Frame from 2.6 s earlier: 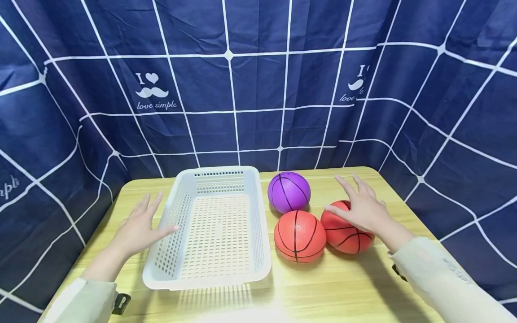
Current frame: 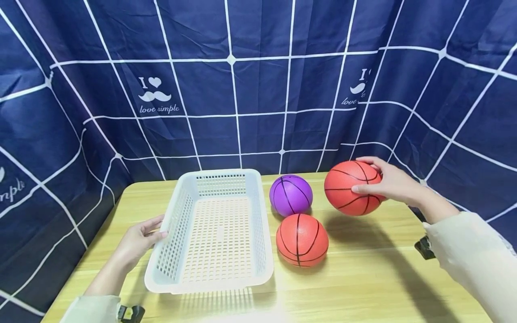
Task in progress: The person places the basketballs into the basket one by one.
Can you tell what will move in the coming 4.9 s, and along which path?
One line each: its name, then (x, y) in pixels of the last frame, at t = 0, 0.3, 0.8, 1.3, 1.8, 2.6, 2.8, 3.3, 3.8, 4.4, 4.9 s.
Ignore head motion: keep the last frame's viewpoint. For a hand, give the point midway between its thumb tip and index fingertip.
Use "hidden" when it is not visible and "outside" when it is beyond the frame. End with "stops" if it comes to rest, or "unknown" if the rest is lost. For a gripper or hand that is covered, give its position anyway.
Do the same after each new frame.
red mini basketball: (354, 188) (338, 173) (301, 163) (268, 161) (238, 170) (211, 189) (210, 193) (208, 194) (205, 199) stops
right hand: (365, 174) (349, 159) (310, 149) (274, 147) (243, 156) (215, 176) (214, 179) (213, 182) (211, 186) stops

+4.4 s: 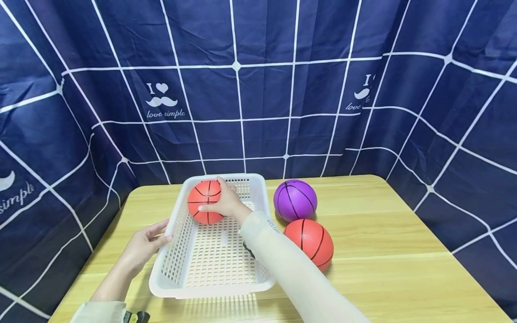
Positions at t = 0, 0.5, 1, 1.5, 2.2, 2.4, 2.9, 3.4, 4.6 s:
right hand: (215, 191) (218, 190) (219, 182) (231, 177) (264, 195) (272, 203) (296, 220) (311, 235) (322, 235)

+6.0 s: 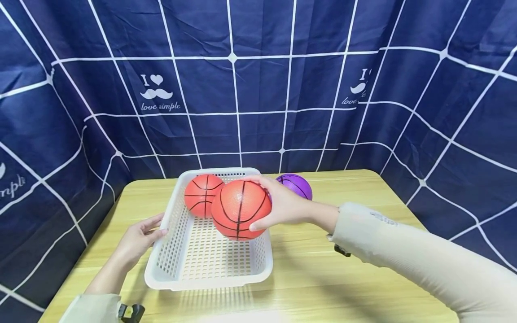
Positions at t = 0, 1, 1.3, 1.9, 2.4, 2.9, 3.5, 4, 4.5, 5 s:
red mini basketball: (242, 210) (203, 237) (199, 241) (193, 250) stops
right hand: (251, 204) (208, 233) (203, 237) (197, 246) (198, 249) (199, 247) (209, 227) (232, 199) (261, 177) (286, 171)

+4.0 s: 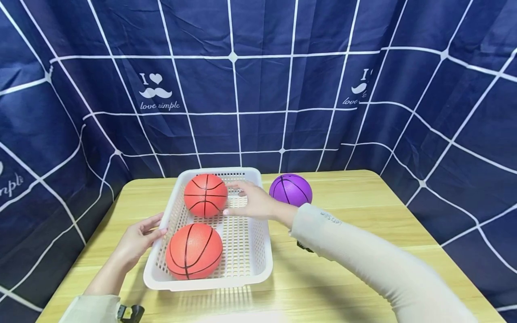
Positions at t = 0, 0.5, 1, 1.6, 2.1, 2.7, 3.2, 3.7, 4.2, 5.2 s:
purple mini basketball: (291, 194) (291, 194) (291, 194) (290, 195) (290, 196) (293, 181) (285, 166) (263, 176) (245, 192) (234, 212)
right hand: (232, 199) (261, 177) (286, 171) (297, 186) (298, 190) (302, 175) (297, 159) (274, 169) (253, 186) (240, 211)

